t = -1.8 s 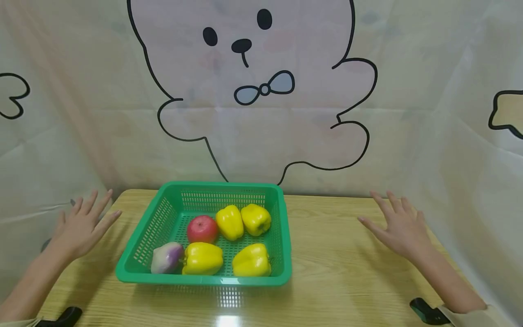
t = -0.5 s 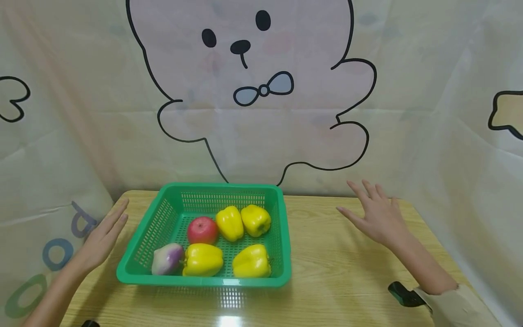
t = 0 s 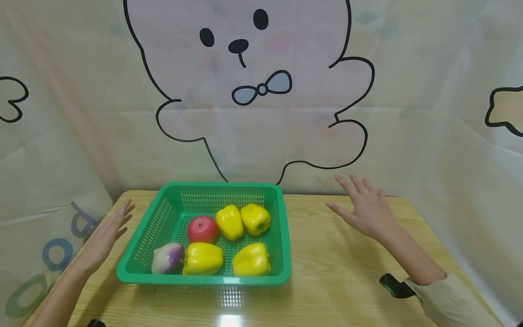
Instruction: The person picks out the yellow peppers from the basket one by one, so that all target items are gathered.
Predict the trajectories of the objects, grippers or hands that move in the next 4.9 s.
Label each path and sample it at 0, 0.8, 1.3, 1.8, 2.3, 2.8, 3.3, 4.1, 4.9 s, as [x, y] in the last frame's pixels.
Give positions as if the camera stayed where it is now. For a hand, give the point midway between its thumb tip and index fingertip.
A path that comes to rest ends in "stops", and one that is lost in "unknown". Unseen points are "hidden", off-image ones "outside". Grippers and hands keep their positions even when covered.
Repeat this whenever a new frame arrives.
left hand: [126, 206] [132, 204] [139, 203] [142, 206] [144, 208] [147, 209] [148, 209] stops
right hand: [336, 192] [310, 186] [297, 187] [284, 184] [272, 182] [256, 181] [246, 184] [236, 188] [228, 194]

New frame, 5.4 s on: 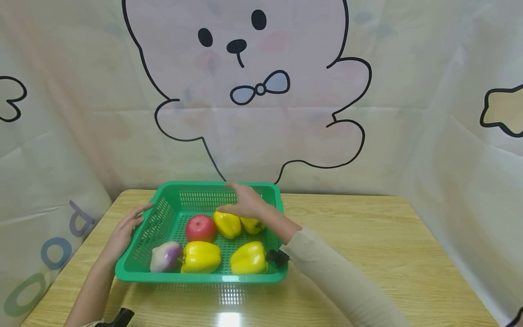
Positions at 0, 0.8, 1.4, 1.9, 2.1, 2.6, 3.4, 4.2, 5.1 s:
yellow bell pepper: [228, 222] [228, 222] [227, 221] [227, 220] [227, 218] [225, 214] [223, 209] stops
right hand: [223, 198] [223, 210] [224, 216] [224, 215] [224, 214] [224, 208] [223, 202] [222, 199] [226, 199]

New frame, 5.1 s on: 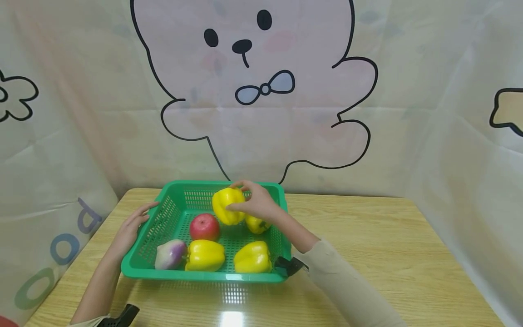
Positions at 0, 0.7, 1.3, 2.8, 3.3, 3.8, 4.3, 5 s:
yellow bell pepper: [229, 206] [234, 205] [245, 202] [288, 206] [299, 209] [308, 211] [315, 211] [320, 209]
right hand: [231, 198] [239, 196] [252, 193] [301, 200] [312, 203] [321, 207] [329, 208] [333, 204]

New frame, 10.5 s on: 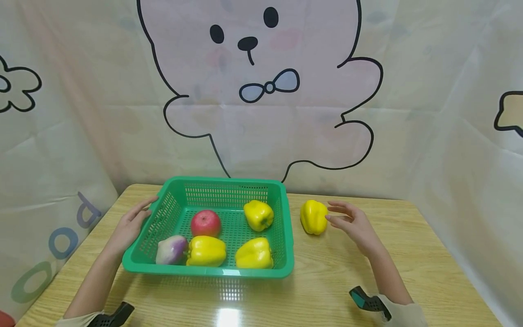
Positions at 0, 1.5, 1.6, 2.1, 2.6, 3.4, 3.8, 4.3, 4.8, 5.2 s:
right hand: [332, 210] [307, 203] [304, 203] [285, 203] [264, 206] [241, 208] [231, 207] [219, 208] [213, 217] [208, 229]

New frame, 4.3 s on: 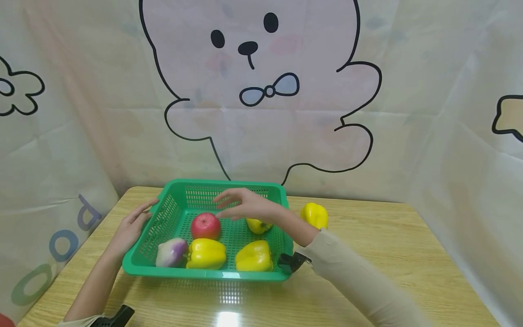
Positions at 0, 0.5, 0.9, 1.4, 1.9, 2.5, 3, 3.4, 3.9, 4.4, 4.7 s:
yellow bell pepper: [207, 254] [207, 254] [207, 254] [207, 254] [207, 254] [207, 255] [208, 253] [211, 250] [215, 247] [219, 246] [219, 245]
right hand: [219, 211] [213, 220] [208, 232] [208, 240] [203, 247] [200, 249] [201, 246] [205, 242] [211, 235] [217, 234] [219, 232]

